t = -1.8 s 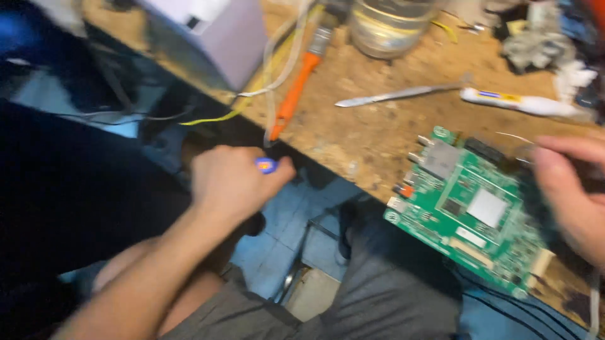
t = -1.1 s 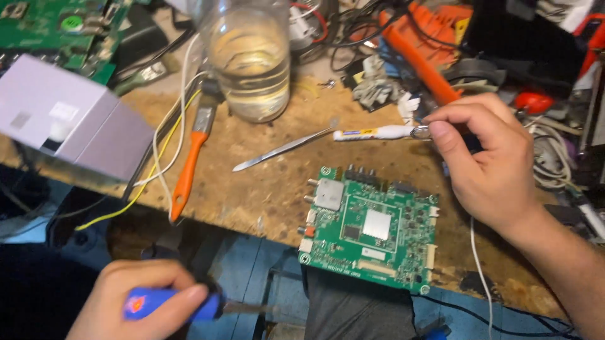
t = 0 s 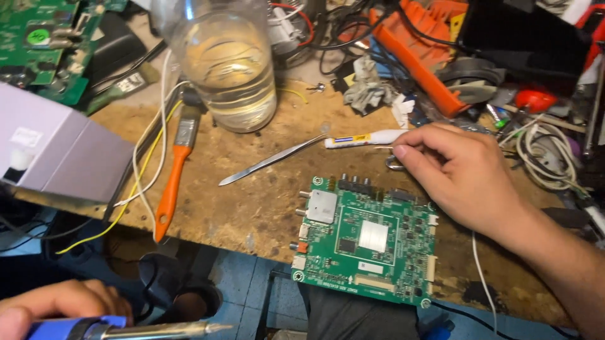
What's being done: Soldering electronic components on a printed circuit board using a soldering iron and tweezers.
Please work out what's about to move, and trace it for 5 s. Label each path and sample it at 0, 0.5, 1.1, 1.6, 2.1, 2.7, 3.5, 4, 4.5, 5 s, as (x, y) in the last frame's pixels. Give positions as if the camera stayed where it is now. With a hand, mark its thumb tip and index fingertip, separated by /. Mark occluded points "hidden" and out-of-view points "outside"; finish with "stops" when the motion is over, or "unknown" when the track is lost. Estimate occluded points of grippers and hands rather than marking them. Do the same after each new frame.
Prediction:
blue-handled soldering iron: (99, 331) (100, 329) (124, 338) (120, 334) (132, 325) (141, 319) (132, 303) (131, 301) (129, 302) (125, 304)
metal tweezers: (273, 160) (273, 160) (265, 158) (406, 144) (397, 162) (408, 161) (340, 197) (339, 220) (342, 220) (381, 131)
left hand: (21, 309)/(105, 328) (16, 311)/(105, 332) (42, 322)/outside (43, 321)/outside (64, 305)/(131, 333) (73, 301)/(137, 329) (67, 284)/(118, 335) (64, 282)/(116, 333) (62, 293)/(123, 319) (55, 291)/(116, 320)
right hand: (400, 150)/(397, 150) (388, 160)/(389, 147) (270, 166)/(265, 152) (364, 187)/(383, 174) (350, 202)/(354, 175) (349, 179)/(361, 164) (327, 197)/(311, 189) (320, 213)/(319, 207) (326, 210)/(320, 202) (369, 171)/(346, 144)

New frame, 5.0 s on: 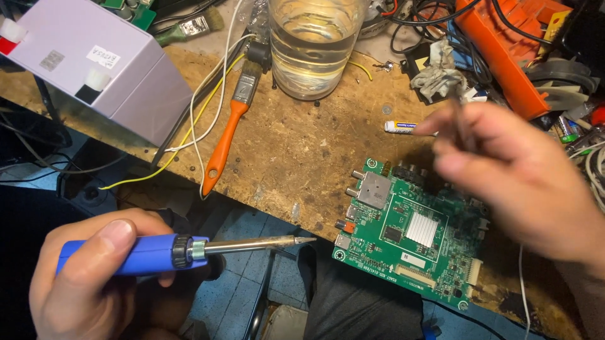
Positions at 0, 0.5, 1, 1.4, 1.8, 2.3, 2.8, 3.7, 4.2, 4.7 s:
blue-handled soldering iron: (187, 251) (186, 253) (183, 254) (184, 252) (185, 253) (183, 257) (216, 275) (254, 284) (266, 281) (273, 270)
metal tweezers: (462, 123) (505, 95) (496, 105) (523, 164) (489, 178) (483, 180) (470, 233) (449, 234) (440, 223) (414, 191)
left hand: (128, 225)/(175, 266) (137, 227)/(179, 277) (135, 231)/(179, 270) (132, 228)/(182, 264) (134, 229)/(178, 272) (133, 232)/(179, 271) (169, 259)/(200, 258) (228, 268)/(232, 284) (245, 266)/(241, 284) (253, 253)/(248, 276)
right hand: (442, 163)/(419, 130) (456, 109)/(471, 90) (440, 125)/(468, 108) (440, 190)/(483, 160) (428, 197)/(465, 173) (422, 193)/(462, 173) (411, 265)/(421, 232) (393, 267)/(409, 245) (394, 260)/(398, 243) (383, 228)/(390, 207)

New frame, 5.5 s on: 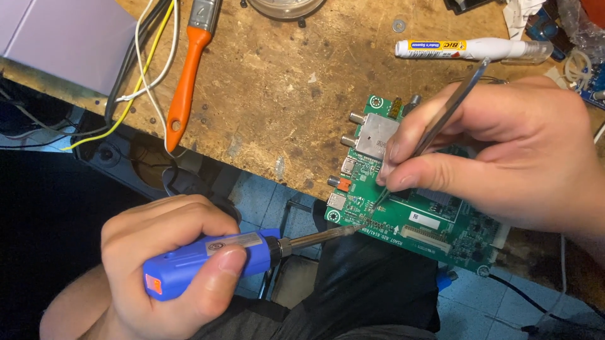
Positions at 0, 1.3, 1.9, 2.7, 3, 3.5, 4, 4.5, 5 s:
blue-handled soldering iron: (263, 251) (266, 257) (267, 257) (232, 255) (230, 255) (198, 243) (183, 213) (171, 213) (187, 214)
metal tweezers: (433, 130) (437, 130) (437, 130) (435, 130) (433, 130) outside (399, 77) (334, 40) (334, 40)
left hand: (243, 252)/(234, 249) (249, 264)/(237, 253) (249, 265)/(239, 253) (179, 259)/(203, 247) (177, 256)/(200, 245) (135, 239)/(180, 248) (105, 209)/(167, 231) (99, 205)/(146, 236) (115, 194)/(163, 241)
right hand: (389, 182)/(399, 155) (389, 185)/(399, 155) (388, 182)/(400, 155) (391, 182)/(402, 155) (392, 183)/(402, 156) outside (397, 99)/(390, 70) outside (496, 88)/(495, 81)

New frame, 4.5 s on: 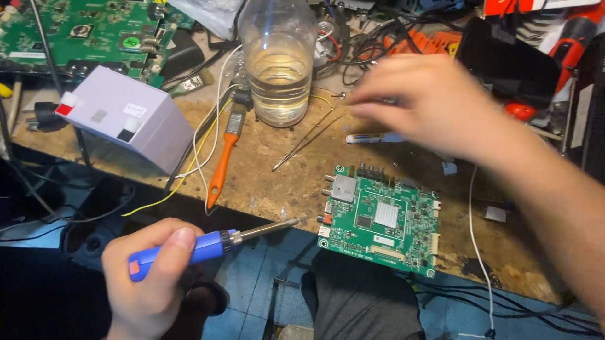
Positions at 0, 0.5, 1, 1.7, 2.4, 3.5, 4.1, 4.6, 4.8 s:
blue-handled soldering iron: (222, 241) (233, 240) (254, 248) (291, 249) (286, 249) (225, 244) (285, 233) (292, 234) (292, 235)
left hand: (186, 233)/(202, 260) (198, 224)/(214, 262) (230, 238)/(242, 259) (277, 235)/(265, 255) (274, 241)/(265, 253) (191, 277)/(193, 230) (273, 216)/(254, 223) (281, 218)/(261, 227) (281, 218)/(262, 230)
right hand: (352, 115)/(350, 104) (404, 158)/(405, 155) (391, 185)/(382, 179) (386, 250)/(377, 227) (393, 241)/(373, 231) (387, 218)/(377, 215) (400, 250)/(373, 238) (391, 249)/(371, 239) (397, 252)/(370, 241)

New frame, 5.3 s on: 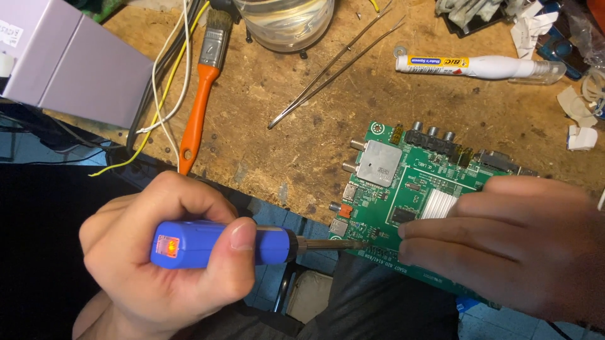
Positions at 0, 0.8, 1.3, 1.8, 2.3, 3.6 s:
blue-handled soldering iron: (272, 245) (260, 249) (267, 261) (272, 259) (270, 255) (240, 271)
left hand: (254, 219)/(226, 230) (231, 226)/(215, 226) (246, 247)/(222, 237) (253, 247)/(223, 239) (253, 239)/(224, 234) (225, 253)/(206, 242)
right hand: (445, 268)/(402, 244) (446, 259)/(409, 236) (433, 264)/(405, 242) (436, 267)/(401, 247) (440, 269)/(402, 246) (437, 243)/(409, 230)

